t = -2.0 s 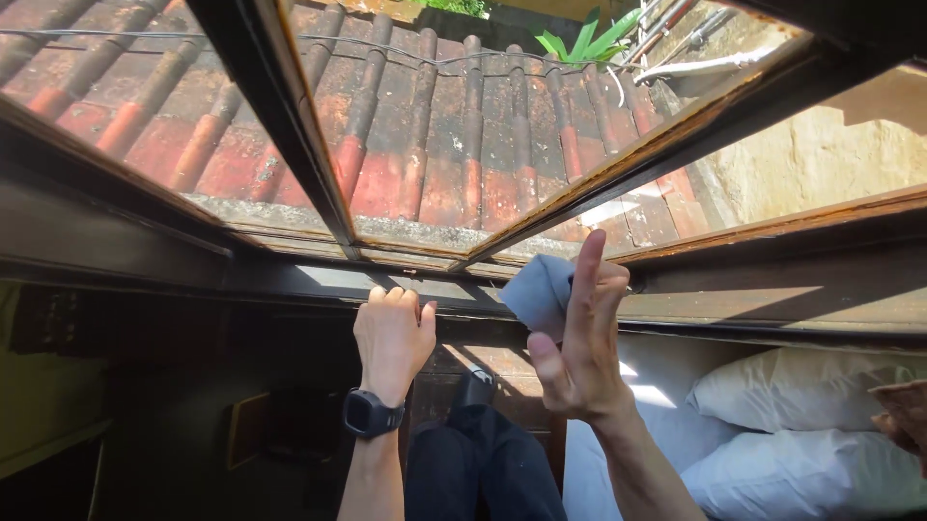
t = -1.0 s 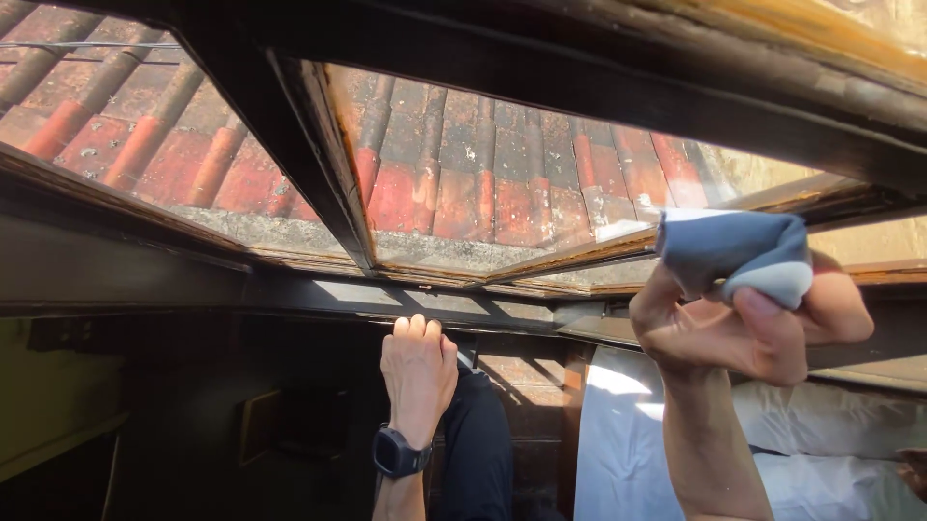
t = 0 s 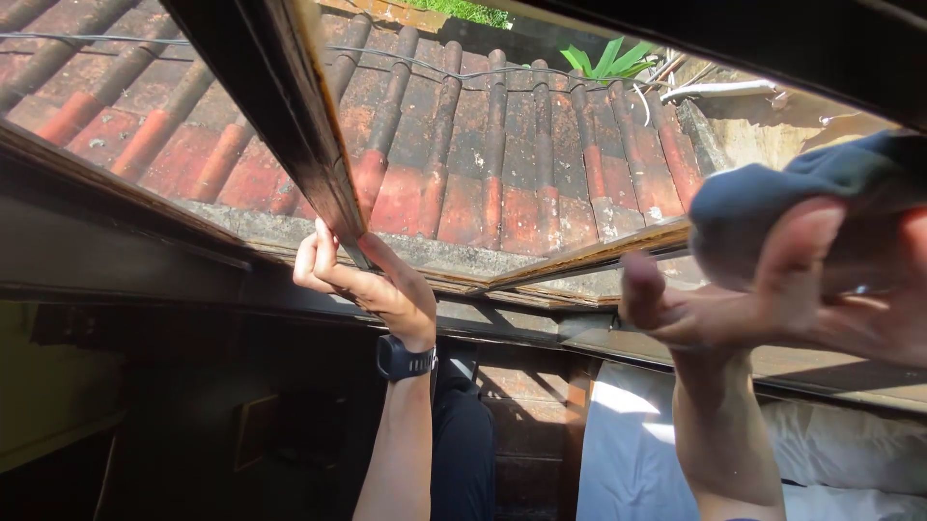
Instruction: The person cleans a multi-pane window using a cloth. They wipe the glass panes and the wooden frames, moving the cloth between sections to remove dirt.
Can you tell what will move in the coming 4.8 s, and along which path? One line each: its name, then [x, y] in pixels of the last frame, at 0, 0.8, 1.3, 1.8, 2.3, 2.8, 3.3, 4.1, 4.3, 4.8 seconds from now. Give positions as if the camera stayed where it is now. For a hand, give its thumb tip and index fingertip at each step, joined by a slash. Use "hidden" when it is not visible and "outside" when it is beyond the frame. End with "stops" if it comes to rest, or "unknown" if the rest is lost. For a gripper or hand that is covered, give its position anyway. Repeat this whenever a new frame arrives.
light blue cloth: [789, 203] [643, 198] [527, 240] [524, 257] [526, 253] [560, 250] [613, 258] [612, 269] [779, 224] [764, 226]
left hand: [355, 242]/[322, 227] [359, 236]/[332, 232] [367, 235]/[335, 232] [358, 236]/[336, 235] [361, 236]/[341, 234] [365, 230]/[331, 230] [368, 229]/[335, 225] [366, 231]/[344, 225] [360, 231]/[337, 226] [360, 229]/[335, 222]
right hand: [704, 253]/[796, 246] [586, 212]/[599, 246] [526, 270]/[516, 266] [496, 291]/[483, 266] [507, 289]/[493, 267] [556, 285]/[550, 284] [610, 302]/[629, 295] [621, 289]/[641, 307] [715, 250]/[734, 252] [717, 219]/[705, 230]

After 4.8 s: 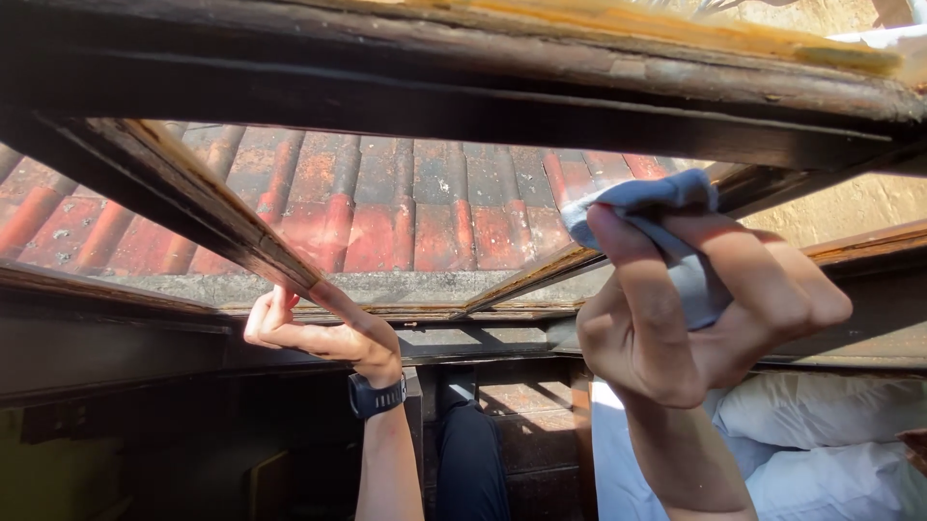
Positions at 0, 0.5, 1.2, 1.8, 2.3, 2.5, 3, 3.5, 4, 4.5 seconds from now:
light blue cloth: [659, 232] [606, 258] [625, 247] [563, 276] [496, 280] [589, 214] [574, 226] [506, 250] [442, 285] [428, 288]
right hand: [624, 227]/[605, 247] [580, 265]/[556, 255] [604, 243]/[588, 255] [538, 269]/[534, 274] [478, 319]/[482, 302] [565, 227]/[530, 224] [555, 221]/[530, 230] [491, 279]/[473, 266] [454, 302]/[436, 286] [417, 321]/[399, 305]

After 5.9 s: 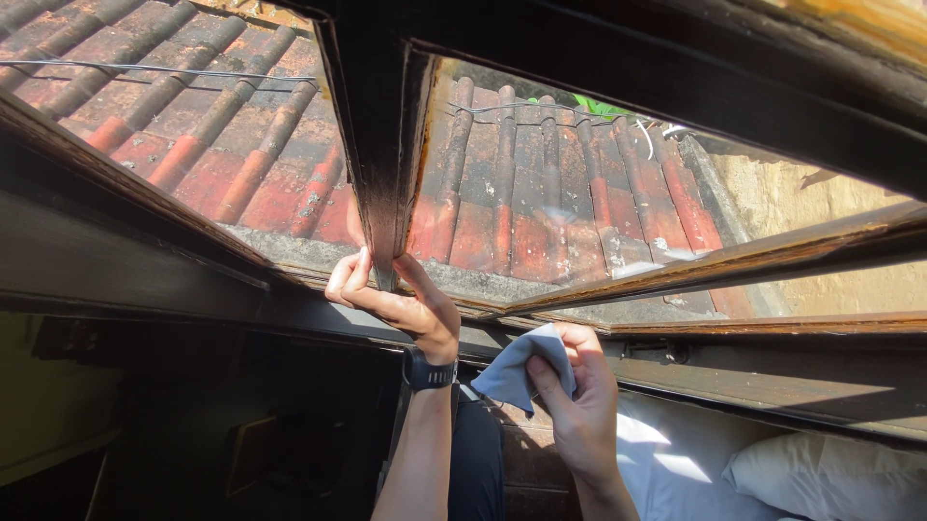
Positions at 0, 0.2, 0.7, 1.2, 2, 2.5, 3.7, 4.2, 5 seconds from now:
light blue cloth: [521, 365] [538, 363] [567, 355] [595, 384] [495, 462] [502, 461] [531, 492] [541, 514] [548, 453]
left hand: [391, 257]/[371, 254] [391, 258]/[370, 255] [393, 262]/[372, 256] [395, 259]/[371, 253] [405, 269]/[371, 257] [404, 276]/[367, 262] [403, 283]/[367, 270] [392, 291]/[360, 276] [410, 281]/[377, 268]
right hand: [533, 359]/[543, 340] [548, 353]/[553, 325] [565, 347]/[621, 299] [577, 364]/[623, 324] [496, 483]/[491, 430] [506, 477]/[501, 424] [541, 484]/[517, 454] [551, 492]/[520, 478] [532, 445]/[556, 444]

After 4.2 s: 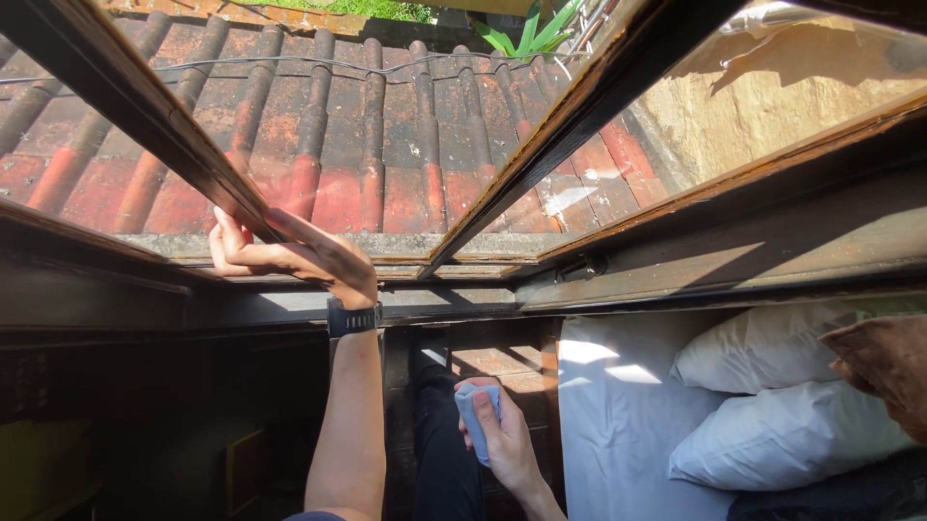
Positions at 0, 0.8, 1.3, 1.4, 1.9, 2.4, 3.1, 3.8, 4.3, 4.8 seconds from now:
light blue cloth: [477, 414] [475, 361] [483, 290] [473, 275] [396, 154] [357, 168] [352, 159] [272, 85] [282, 31] [266, 14]
left hand: [260, 217]/[233, 213] [272, 202]/[244, 201] [263, 205]/[234, 202] [261, 208]/[229, 207] [267, 207]/[236, 209] [268, 209]/[238, 209] [277, 211]/[252, 209] stops
right hand: [479, 391]/[457, 390] [459, 356]/[481, 351] [486, 294]/[493, 276] [473, 279]/[488, 260] [369, 173]/[346, 171] [359, 187]/[326, 168] [355, 159]/[334, 134] [321, 91]/[262, 57] [298, 62]/[271, 56] [267, 25]/[282, 68]

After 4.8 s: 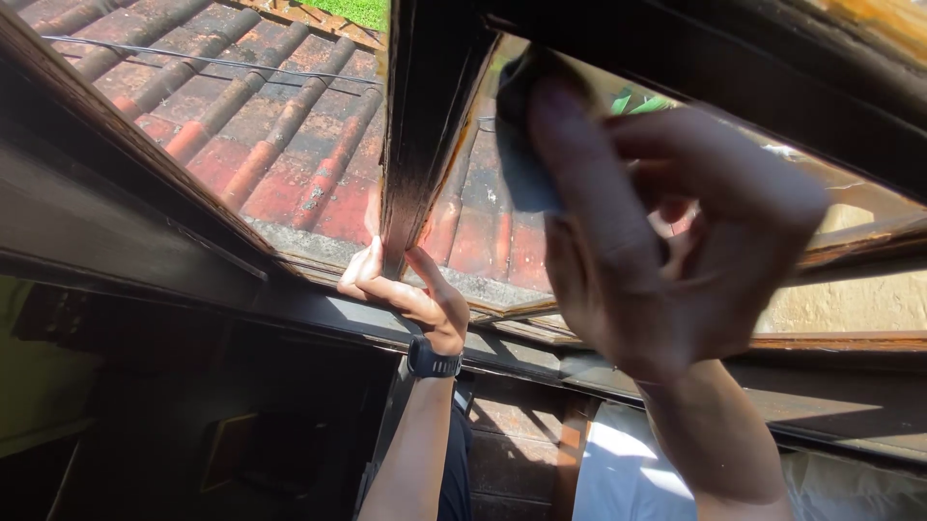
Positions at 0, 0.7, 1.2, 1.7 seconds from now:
light blue cloth: [533, 127] [602, 229] [586, 202] [558, 159]
right hand: [531, 137]/[524, 172] [570, 228]/[582, 224] [558, 198]/[562, 191] [563, 182]/[572, 147]

